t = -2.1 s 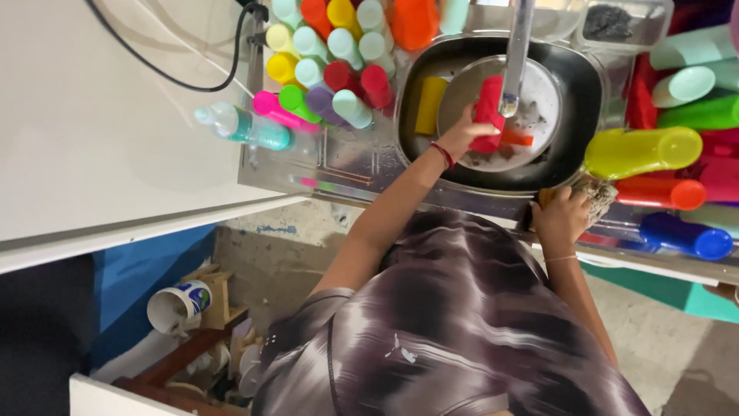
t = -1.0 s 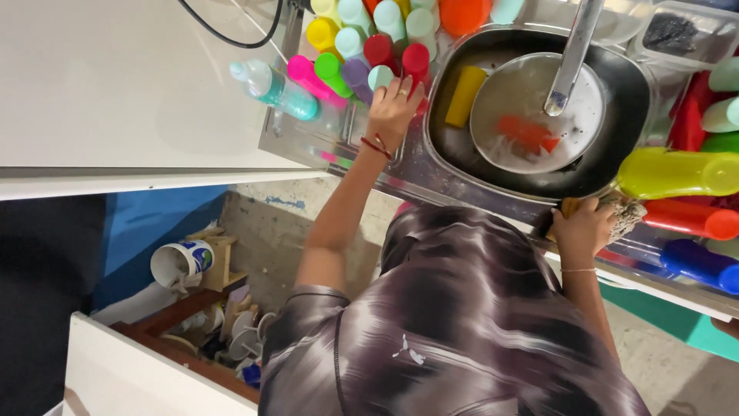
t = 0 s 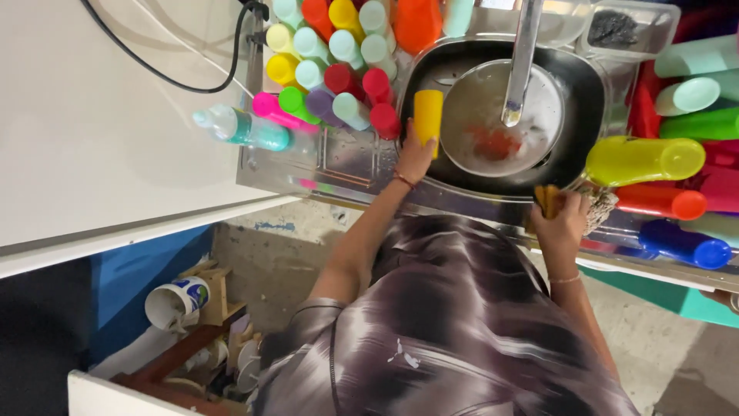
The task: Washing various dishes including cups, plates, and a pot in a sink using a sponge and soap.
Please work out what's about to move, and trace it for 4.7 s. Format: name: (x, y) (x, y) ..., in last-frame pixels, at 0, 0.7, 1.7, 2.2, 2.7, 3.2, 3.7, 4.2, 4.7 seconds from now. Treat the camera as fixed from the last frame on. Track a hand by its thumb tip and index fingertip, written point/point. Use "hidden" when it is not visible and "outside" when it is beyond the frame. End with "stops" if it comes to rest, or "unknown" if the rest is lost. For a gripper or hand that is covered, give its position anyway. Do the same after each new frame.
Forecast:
yellow plastic cup: (427, 119) (481, 136) (492, 139) (492, 121) (481, 98) (417, 130) (298, 128) (291, 130) (291, 130)
orange plastic cup: (494, 142) (494, 142) (494, 142) (494, 142) (494, 142) (494, 142) (494, 142) (476, 143) (500, 137)
yellow-orange sponge: (546, 201) (504, 133) (558, 139) (542, 208) (545, 204) (552, 200) (541, 221) stops
left hand: (434, 136)/(410, 119) (499, 157)/(484, 120) (494, 146)/(495, 127) (512, 133)/(499, 104) (478, 123)/(467, 87) (415, 143)/(413, 114) (300, 131)/(288, 108) (357, 130)/(343, 115) (488, 152)/(499, 118)
right hand: (535, 208)/(561, 194) (499, 121)/(524, 94) (550, 128)/(559, 126) (532, 214)/(556, 203) (535, 207)/(562, 197) (539, 200)/(567, 188) (532, 183)/(551, 166) (494, 157)/(505, 135) (513, 118)/(524, 113)

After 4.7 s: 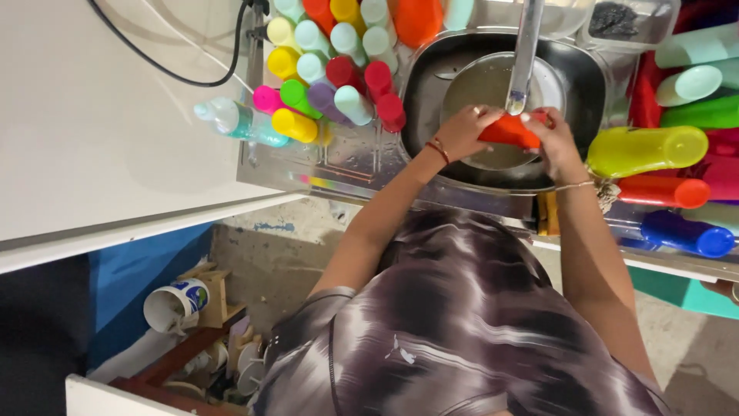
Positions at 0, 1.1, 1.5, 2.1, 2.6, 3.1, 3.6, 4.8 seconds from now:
orange plastic cup: (512, 129) (510, 130) (490, 148) (485, 129) (491, 123) (501, 141) (506, 122) (480, 126)
yellow-orange sponge: (548, 213) (493, 142) (500, 113) (499, 131) (522, 126) (545, 120) (565, 220) (557, 211)
left hand: (493, 149)/(504, 115) (511, 122)/(510, 118) (500, 119)/(506, 119) (495, 115)/(503, 119) (482, 170)/(494, 121) (510, 122)/(515, 116) (517, 148)/(506, 103) (475, 144)/(496, 130)
right hand: (519, 113)/(529, 109) (489, 140)/(495, 134) (514, 119)/(520, 115) (495, 136)/(505, 134) (502, 113)/(507, 121) (564, 109)/(557, 110) (532, 195)/(547, 173) (535, 132)/(557, 118)

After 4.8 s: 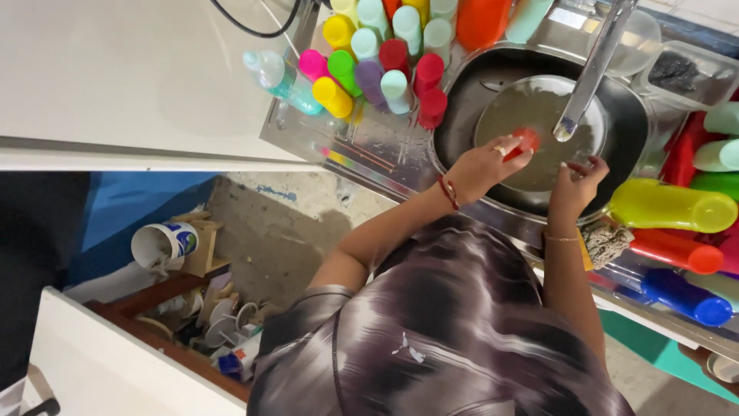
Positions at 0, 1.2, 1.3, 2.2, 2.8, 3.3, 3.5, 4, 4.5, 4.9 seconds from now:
orange plastic cup: (520, 143) (344, 95) (357, 101) stops
metal pot: (540, 133) (535, 131) (530, 135) (532, 148) (532, 146) (532, 142) (533, 140) (535, 139) (538, 138) (542, 137)
left hand: (507, 161)/(533, 151) (370, 118)/(363, 95) (419, 150)/(420, 136) (481, 177)/(476, 183) (484, 175)/(477, 181) (485, 169)/(477, 178) (482, 168)/(477, 177) (486, 165)/(482, 174) (488, 162)/(482, 169) (499, 160)/(494, 167)
right hand: (567, 163)/(593, 155) (486, 176)/(490, 177) (479, 176)/(482, 175) (483, 190)/(488, 192) (487, 189)/(490, 187) (491, 185)/(492, 181) (490, 184)/(492, 179) (494, 183)/(495, 176) (500, 178)/(499, 170) (506, 173)/(507, 167)

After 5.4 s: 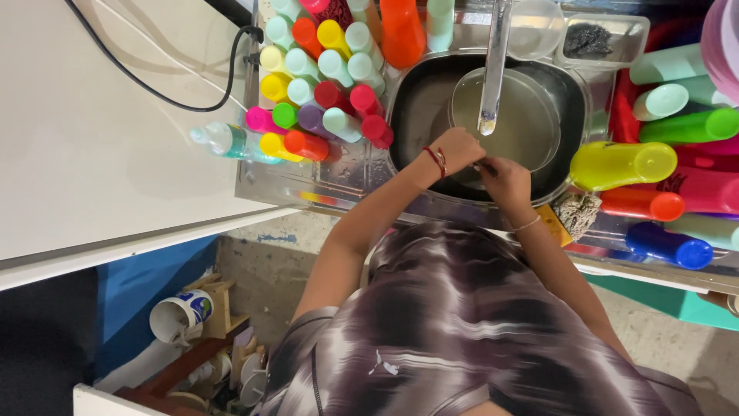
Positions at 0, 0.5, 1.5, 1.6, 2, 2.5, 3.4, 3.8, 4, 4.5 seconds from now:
chrome faucet spout: (494, 65) (494, 65) (494, 65) (494, 65) (494, 65) (477, 47) (460, 47) (457, 52) stops
left hand: (473, 151)/(470, 161) (475, 147)/(469, 159) (481, 161)/(483, 156) (485, 159)/(486, 157) (499, 140)/(507, 136) (469, 115)/(471, 109) (444, 104)/(451, 92) stops
right hand: (481, 166)/(481, 160) (482, 164)/(482, 158) (484, 164)/(490, 165) (485, 164)/(492, 167) (492, 160)/(500, 166) (493, 157)/(505, 159) (501, 152)/(515, 161) (503, 153)/(517, 166) (505, 153)/(514, 162) (515, 145)/(531, 165)

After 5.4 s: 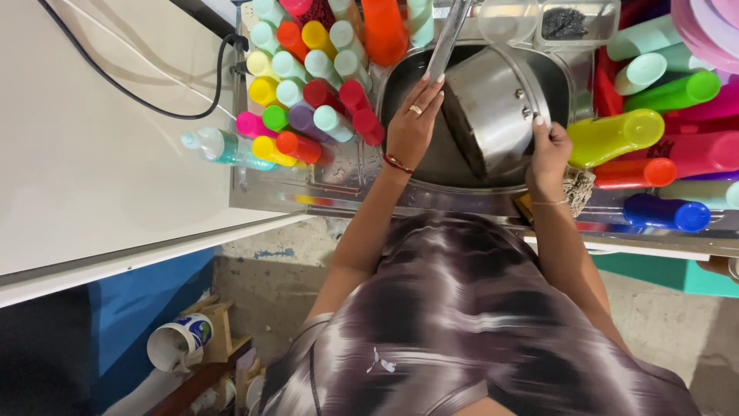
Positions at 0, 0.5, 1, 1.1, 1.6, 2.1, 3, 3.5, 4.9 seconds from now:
yellow-orange sponge: (525, 207) (525, 207) (525, 207) (525, 207) (525, 207) (525, 207) (525, 207) (525, 207) (465, 161)
metal pot: (497, 111) (533, 91) (561, 82) (561, 82) (562, 90) (558, 136) (486, 141) (477, 118) (499, 135)
chrome faucet spout: (448, 39) (448, 41) (448, 44) (448, 44) (451, 43) (485, 52) (535, 56) stops
left hand: (439, 102)/(445, 91) (439, 100)/(447, 89) (441, 100)/(447, 93) (441, 100)/(447, 93) (435, 100)/(444, 75) (502, 112)/(469, 96) (439, 130)/(442, 118) (444, 152)/(430, 139) (452, 163)/(437, 140)
right hand: (539, 118)/(543, 140) (604, 110)/(598, 98) (656, 112)/(636, 87) (656, 114)/(634, 87) (631, 120)/(624, 108) (612, 163)/(597, 157) (523, 168)/(521, 171) (453, 171)/(466, 169) (494, 175)/(491, 172)

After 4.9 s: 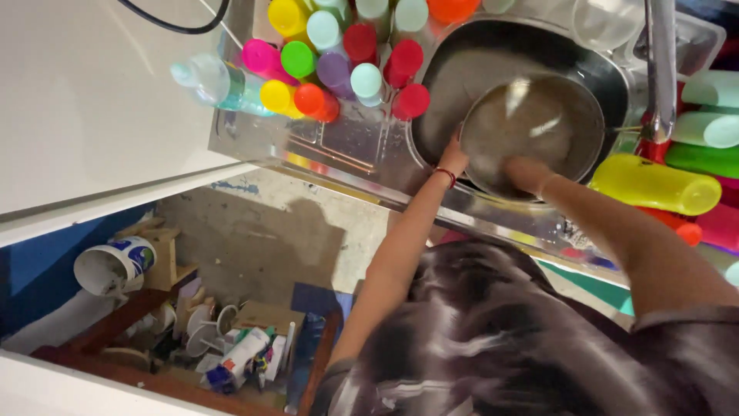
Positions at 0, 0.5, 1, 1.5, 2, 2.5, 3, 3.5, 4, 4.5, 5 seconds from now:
yellow-orange sponge: (514, 173) (487, 112) (500, 108) (577, 136) (531, 190) (559, 110) (482, 130) (557, 103) (534, 153) (524, 182) (615, 285)
metal pot: (533, 136) (528, 141) (528, 139) (536, 145) (530, 140) (533, 145) (533, 138) (535, 140) (533, 141) (529, 143) (522, 118)
left hand: (475, 152)/(464, 120) (463, 172)/(460, 130) (468, 176)/(460, 137) (474, 182)/(469, 139) (472, 167)/(466, 134) (468, 169)/(466, 128) (480, 163)/(468, 131) (472, 170)/(466, 134) (474, 178)/(466, 133) (477, 173)/(479, 150) (515, 149)/(513, 143)
right hand: (506, 172)/(502, 166) (486, 111)/(488, 97) (495, 93)/(513, 88) (568, 142)/(569, 139) (510, 179)/(517, 181) (551, 121)/(543, 109) (478, 121)/(472, 125) (544, 119)/(550, 109) (520, 157)/(519, 151) (492, 165)/(494, 163) (547, 230)/(556, 215)

